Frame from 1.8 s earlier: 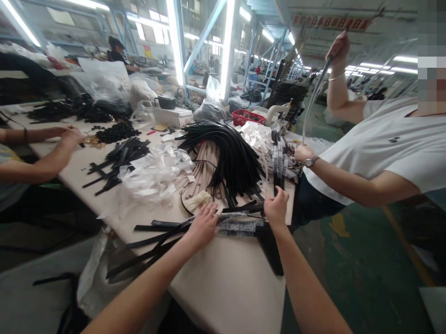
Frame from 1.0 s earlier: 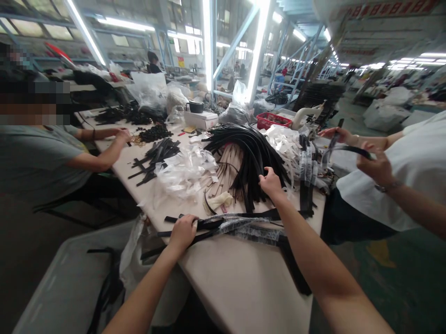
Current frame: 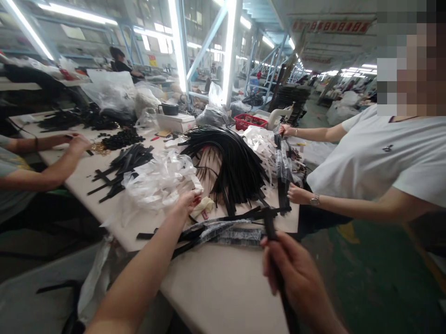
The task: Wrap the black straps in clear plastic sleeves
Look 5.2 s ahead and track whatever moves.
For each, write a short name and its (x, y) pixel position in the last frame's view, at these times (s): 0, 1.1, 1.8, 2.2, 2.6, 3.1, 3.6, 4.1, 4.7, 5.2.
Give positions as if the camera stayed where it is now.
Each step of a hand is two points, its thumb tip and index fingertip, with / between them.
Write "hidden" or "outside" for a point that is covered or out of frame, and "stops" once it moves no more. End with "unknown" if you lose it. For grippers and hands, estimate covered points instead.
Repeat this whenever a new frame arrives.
black strap: hidden outside outside (249, 316) (243, 330) (240, 313) (253, 314) (254, 317) (252, 306) (257, 305)
clear plastic sleeve: (194, 183) (209, 224) (202, 230) (204, 234) (212, 239) (212, 239) (216, 243) (225, 246) (225, 253) (226, 249)
left hand: (202, 191)/(201, 193) (218, 245)/(219, 245) (216, 244)/(223, 250) (218, 254)/(224, 259) (224, 261)/(229, 262) (227, 266)/(233, 267) (235, 272)/(242, 268) (239, 264)/(248, 273) (251, 287)/(261, 293) (260, 291)/(269, 297)

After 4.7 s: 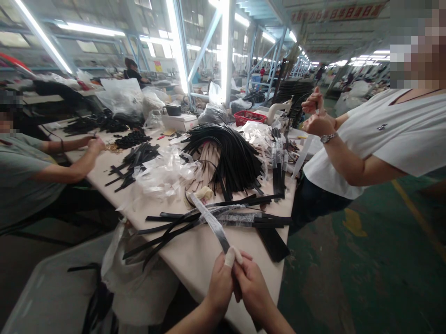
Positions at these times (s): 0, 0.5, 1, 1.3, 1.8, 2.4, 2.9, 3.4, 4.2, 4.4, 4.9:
black strap: (233, 262) (236, 260) (243, 245) (240, 247) (233, 241) (226, 246) (221, 268) (200, 267) (208, 213) (216, 207) (203, 210)
clear plastic sleeve: (213, 223) (212, 218) (225, 214) (224, 216) (220, 222) (217, 236) (216, 252) (199, 267) (200, 249) (189, 220) (194, 213)
left hand: (231, 246)/(241, 254) (237, 247)/(246, 254) (244, 238)/(255, 248) (242, 240)/(250, 247) (240, 246)/(246, 250) (223, 238)/(228, 237) (212, 238)/(217, 238) (182, 201)/(188, 208) (209, 225)/(213, 223) (185, 230)/(189, 220) (176, 226)/(181, 226)
right hand: (232, 262)/(228, 277) (241, 265)/(234, 279) (249, 259)/(242, 271) (246, 263)/(242, 276) (242, 259)/(241, 275) (240, 264)/(238, 276) (197, 208)/(197, 216) (184, 211)/(185, 206) (262, 145)/(254, 152) (305, 163)/(300, 167) (186, 228)/(187, 215)

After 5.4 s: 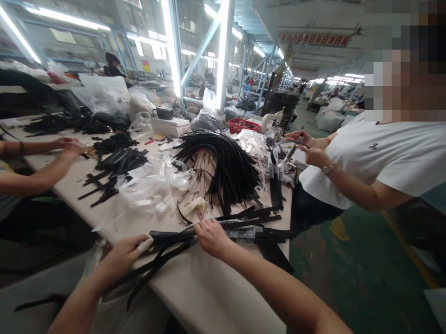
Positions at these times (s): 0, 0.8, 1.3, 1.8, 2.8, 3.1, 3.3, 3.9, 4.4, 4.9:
black strap: hidden (215, 162) (203, 174) (273, 245) (237, 287) (254, 315) (254, 320) (251, 321) (250, 313) (253, 310)
clear plastic sleeve: hidden hidden (176, 183) (186, 203) (204, 231) (202, 236) (202, 233) (205, 231) (211, 229) (204, 231)
left hand: (152, 242)/(153, 246) (166, 215)/(169, 208) (194, 189)/(192, 188) (191, 205)/(194, 203) (218, 248)/(218, 246) (206, 237)/(207, 235) (206, 235)/(208, 234) (206, 235)/(208, 235) (218, 245)/(223, 249) (219, 250)/(223, 251)
right hand: (197, 235)/(197, 232) (223, 196)/(224, 197) (235, 170)/(227, 166) (248, 214)/(244, 213) (216, 249)/(219, 250) (228, 252)/(221, 261) (223, 261)/(218, 274) (220, 263)/(215, 275) (218, 261)/(214, 271) (227, 272)/(223, 283)

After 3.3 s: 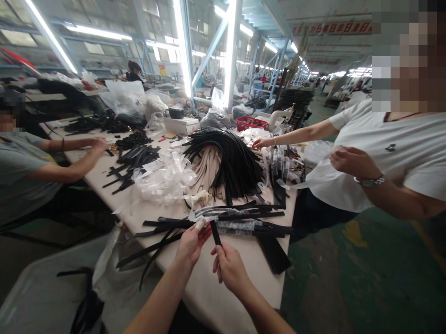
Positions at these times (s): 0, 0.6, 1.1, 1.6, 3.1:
black strap: (240, 297) (238, 297) (238, 291) (241, 288) (231, 270)
left hand: (205, 222)/(206, 221) (204, 221)/(206, 222) (214, 230)/(220, 235) (214, 234)/(218, 236) (216, 237)/(226, 242)
right hand: (217, 244)/(212, 255) (214, 246)/(210, 256) (213, 243)/(210, 253) (221, 253)/(217, 264) (231, 267)/(227, 282)

